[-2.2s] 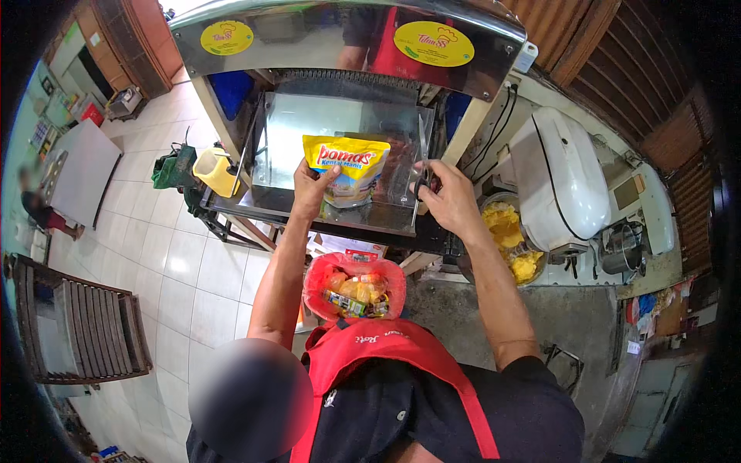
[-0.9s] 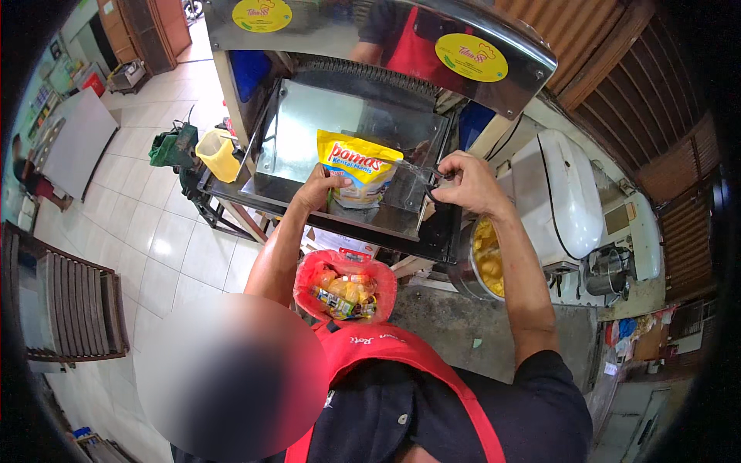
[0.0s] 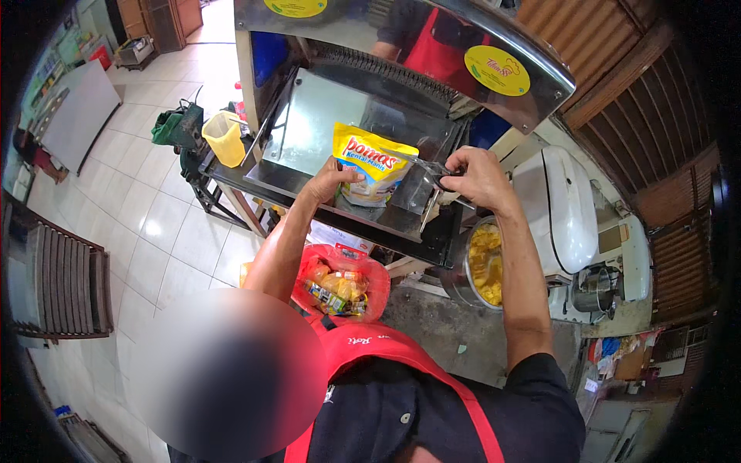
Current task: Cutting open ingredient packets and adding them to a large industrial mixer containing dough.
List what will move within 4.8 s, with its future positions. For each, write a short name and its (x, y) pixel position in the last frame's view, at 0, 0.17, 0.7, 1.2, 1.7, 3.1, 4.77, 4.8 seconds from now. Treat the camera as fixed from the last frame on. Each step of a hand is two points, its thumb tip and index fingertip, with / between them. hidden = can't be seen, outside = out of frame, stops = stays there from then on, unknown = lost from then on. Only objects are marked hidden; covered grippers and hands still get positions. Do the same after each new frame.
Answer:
yellow condensed milk pouch: (372, 166) (375, 166) (378, 170) (381, 175) (385, 176) (382, 181) (324, 287) (334, 291)
black-handled scissors: (437, 170) (429, 167) (417, 164) (410, 170) (408, 164) (436, 242) hidden hidden
left hand: (361, 178)/(367, 160) (365, 179)/(369, 160) (368, 161)/(372, 152) (380, 165)/(383, 160) (385, 167)/(386, 161) (364, 154)/(365, 154) (303, 283)/(294, 283) (316, 286)/(307, 287)
right hand: (448, 183)/(456, 171) (442, 181)/(451, 170) (434, 179)/(443, 167) (425, 181)/(434, 169) (418, 177)/(427, 167) (430, 255)/(438, 261) (337, 313)/(339, 274) (338, 317)/(341, 274)

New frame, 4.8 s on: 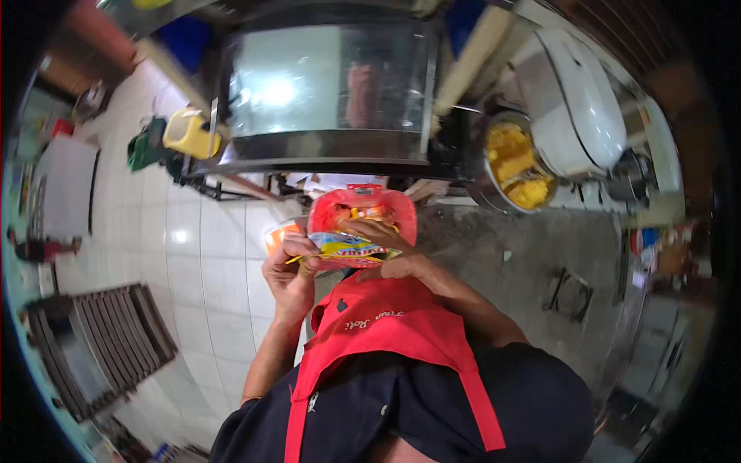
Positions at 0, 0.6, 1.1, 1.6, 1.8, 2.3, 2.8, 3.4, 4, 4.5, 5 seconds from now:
yellow condensed milk pouch: (348, 247) (520, 237) (523, 210) (515, 207) (520, 201) (521, 191) (519, 194) (507, 207) (509, 210) (500, 207) (500, 206)
left hand: (321, 255)/(313, 257) (520, 211)/(520, 213) (520, 194)/(515, 193) (514, 193)/(507, 182) (520, 188)/(520, 186) (521, 188)/(517, 182) (506, 185)/(511, 185) (498, 211)/(492, 207) (504, 217)/(500, 227) (490, 226)/(484, 227) (504, 208)/(505, 218)
right hand: (364, 268)/(354, 223) (507, 260)/(504, 242) (528, 220)/(517, 222) (526, 202)/(520, 202) (533, 193)/(527, 193) (531, 193)/(528, 194) (530, 195)/(524, 198) (514, 225)/(520, 224) (511, 230)/(514, 229) (510, 230)/(512, 227) (493, 233)/(494, 232)

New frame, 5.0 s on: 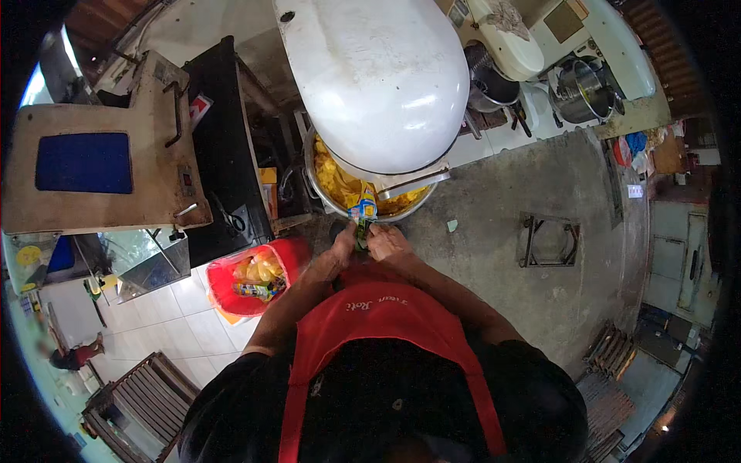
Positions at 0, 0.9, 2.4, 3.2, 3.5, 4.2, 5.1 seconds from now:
yellow condensed milk pouch: (365, 215) (365, 217) (375, 217) (381, 220) (383, 220) (363, 217) (350, 215)
left hand: (361, 222)/(370, 231) (373, 237)/(375, 245) (379, 220)/(385, 227) (369, 200)/(370, 200) (370, 195)/(370, 198) (366, 225)/(372, 241) (355, 236)/(361, 245)
right hand: (371, 245)/(374, 242) (365, 219)/(359, 231) (376, 232)/(375, 243) (380, 237)/(385, 249) (380, 238)/(385, 249) (375, 232)/(380, 247) (356, 227)/(352, 232)

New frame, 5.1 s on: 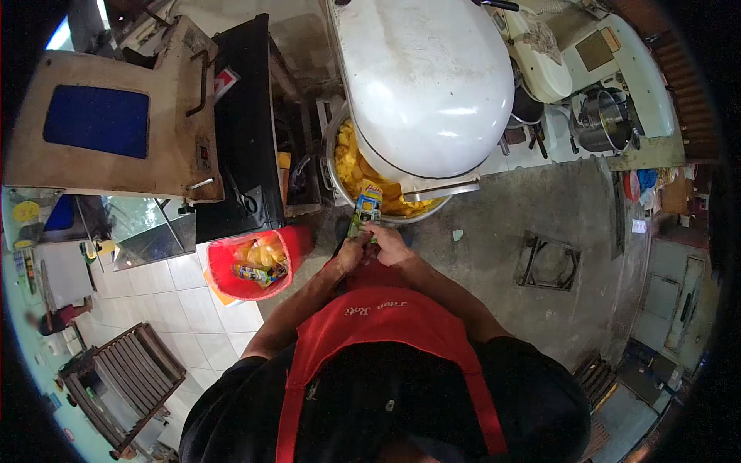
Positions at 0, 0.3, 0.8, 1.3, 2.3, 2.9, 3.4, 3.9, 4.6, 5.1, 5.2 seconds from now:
yellow condensed milk pouch: (367, 210) (371, 211) (376, 211) (375, 218) (377, 222) (377, 211) (381, 213) (378, 211) (388, 208) (394, 220) (392, 219)
left hand: (369, 232)/(373, 241) (370, 238)/(374, 240) (379, 228)/(383, 236) (377, 233)/(379, 244) (379, 256)/(382, 246) (383, 233)/(387, 242) (384, 234)/(382, 242) (378, 241)/(379, 237) (390, 221)/(397, 233) (391, 199)/(397, 200) (383, 194)/(388, 197)
right hand: (370, 223)/(365, 227) (376, 212)/(373, 208) (383, 208)/(378, 211) (382, 201)/(381, 197) (386, 195)/(385, 194) (382, 217)/(380, 221) (390, 229)/(390, 236) (386, 236)/(395, 223) (391, 225)/(387, 240) (393, 230)/(395, 247) (389, 230)/(391, 248)

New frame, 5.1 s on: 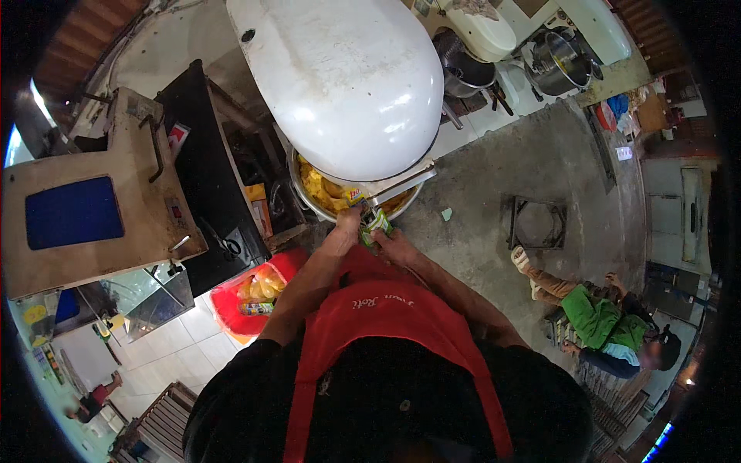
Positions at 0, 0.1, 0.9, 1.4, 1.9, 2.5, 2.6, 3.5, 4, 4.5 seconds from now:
yellow condensed milk pouch: (372, 222) (370, 222) (365, 222) (356, 217) (353, 212) (346, 222) (350, 221) (355, 231) (360, 230) (362, 222)
left hand: (363, 202)/(369, 201) (354, 200)/(360, 201) (347, 195)/(348, 196) (362, 218)/(371, 228) (360, 228)/(368, 233) (359, 237)/(368, 244) (357, 236)/(366, 244) (364, 249)/(368, 257) (372, 253)/(375, 252) (371, 238)/(379, 241)
right hand: (373, 233)/(380, 248) (369, 234)/(376, 250) (372, 239)/(380, 255) (373, 233)/(380, 236) (359, 220)/(355, 231) (352, 229)/(350, 236) (351, 227)/(347, 233) (354, 203)/(354, 212) (360, 197)/(364, 212) (362, 228)/(363, 233)

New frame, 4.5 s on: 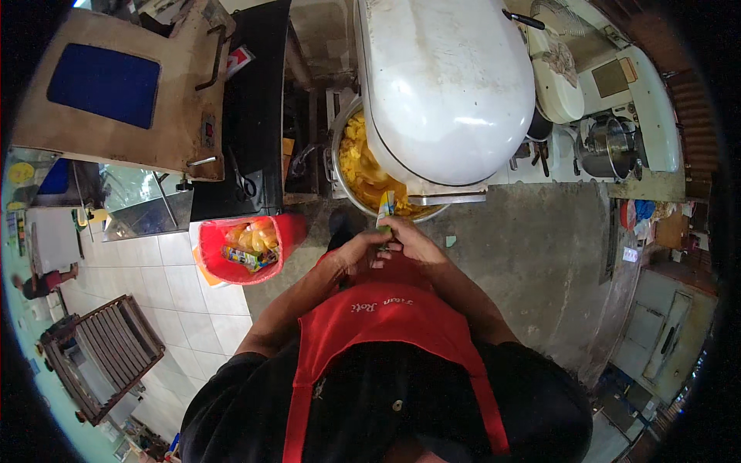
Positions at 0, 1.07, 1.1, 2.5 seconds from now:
yellow condensed milk pouch: (386, 215) (386, 221) (386, 222) (417, 228)
left hand: (389, 234)/(394, 240) (388, 246)/(387, 253) (388, 247)/(388, 254) (417, 257)/(414, 256)
right hand: (382, 221)/(380, 226) (385, 197)/(381, 204) (385, 197)/(381, 205) (403, 194)/(407, 203)

